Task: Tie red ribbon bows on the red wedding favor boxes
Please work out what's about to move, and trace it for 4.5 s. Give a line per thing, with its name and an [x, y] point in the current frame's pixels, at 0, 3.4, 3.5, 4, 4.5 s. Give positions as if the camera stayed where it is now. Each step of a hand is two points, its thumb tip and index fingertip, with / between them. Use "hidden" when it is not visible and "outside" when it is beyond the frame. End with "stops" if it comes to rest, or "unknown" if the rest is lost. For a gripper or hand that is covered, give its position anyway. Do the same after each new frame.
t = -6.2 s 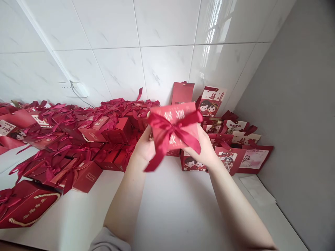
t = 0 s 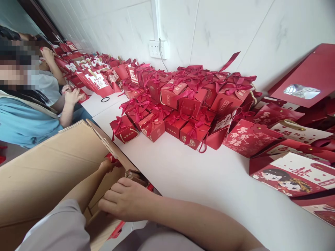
right hand: [109, 205]/[106, 205] [103, 213]/[103, 202] [103, 214]/[103, 201] [103, 214]/[102, 202] [120, 190]/[113, 184]

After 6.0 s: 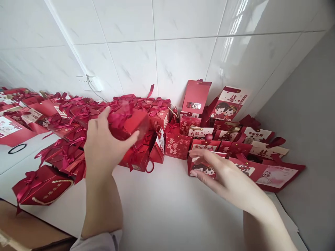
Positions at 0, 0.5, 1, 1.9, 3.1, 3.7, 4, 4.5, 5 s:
red favor box with round gold emblem, ribbon bow and red cord: [128, 125] [172, 163] [167, 180] [171, 182] [163, 179] [165, 178] [166, 177] [167, 178] [170, 187]
left hand: [138, 134]/[110, 108] [181, 190]/[157, 156] [157, 175]/[156, 170] [167, 172]/[164, 172] [160, 163]/[160, 163] [159, 173]/[157, 172] [161, 168]/[156, 176] [168, 173]/[156, 174] [174, 187]/[161, 183]
right hand: [195, 171]/[191, 154] [182, 184]/[180, 142] [186, 168]/[174, 161] [182, 167]/[177, 166] [174, 200]/[174, 207] [174, 196]/[168, 201] [172, 196]/[176, 205] [179, 187]/[178, 190] [178, 184]/[181, 186]

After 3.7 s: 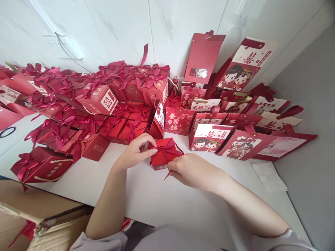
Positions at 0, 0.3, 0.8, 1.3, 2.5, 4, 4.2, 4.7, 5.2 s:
red favor box with round gold emblem, ribbon bow and red cord: [164, 154] [164, 153] [165, 154] [169, 162] [171, 162] [171, 160] [171, 158] [181, 149] [201, 107]
left hand: [157, 149]/[155, 149] [159, 145]/[154, 152] [166, 149]/[154, 151] [173, 162]/[159, 159] [174, 165]/[169, 161] [166, 147]/[161, 155] [165, 145]/[163, 151] [170, 173]/[163, 129] [176, 151]/[169, 66]
right hand: [173, 170]/[167, 174] [171, 170]/[175, 177] [178, 162]/[177, 164] [177, 159]/[180, 161] [177, 157]/[186, 158] [176, 176]/[168, 138] [177, 170]/[168, 135] [187, 161]/[179, 122] [201, 152]/[236, 58]

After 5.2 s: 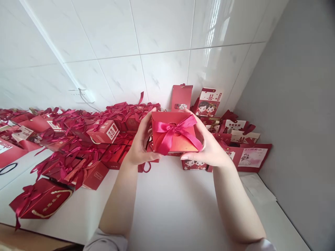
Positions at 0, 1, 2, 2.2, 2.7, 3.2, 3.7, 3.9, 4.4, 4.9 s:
red favor box with round gold emblem, ribbon bow and red cord: [174, 132] [177, 131] [175, 133] [175, 134] [178, 131] [160, 123] [163, 130] [167, 135] stops
left hand: [163, 160]/[155, 113] [171, 149]/[159, 109] [173, 137]/[177, 127] [169, 132]/[172, 125] [175, 133]/[175, 118] [150, 122]/[152, 112] [153, 126]/[160, 119] [157, 131]/[162, 123] [156, 133]/[161, 120] [156, 135]/[162, 121]
right hand: [179, 160]/[187, 108] [179, 146]/[191, 109] [182, 131]/[175, 123] [176, 136]/[174, 126] [177, 137]/[177, 123] [215, 124]/[201, 120] [242, 168]/[203, 141] [193, 171]/[208, 145] [191, 176]/[209, 154] [200, 177]/[218, 157]

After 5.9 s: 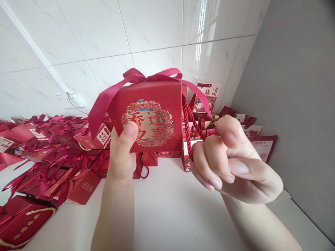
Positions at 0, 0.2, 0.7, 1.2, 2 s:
red favor box with round gold emblem, ribbon bow and red cord: [148, 117] [153, 120] [153, 121] stops
left hand: [133, 119]/[136, 98] [137, 119]/[143, 101] [136, 122]/[143, 105] [137, 123]/[143, 105] [139, 122]/[148, 112]
right hand: [236, 166]/[249, 154] [237, 171]/[256, 167] [217, 171]/[233, 171] [209, 174]/[216, 199] [208, 183]/[222, 201]

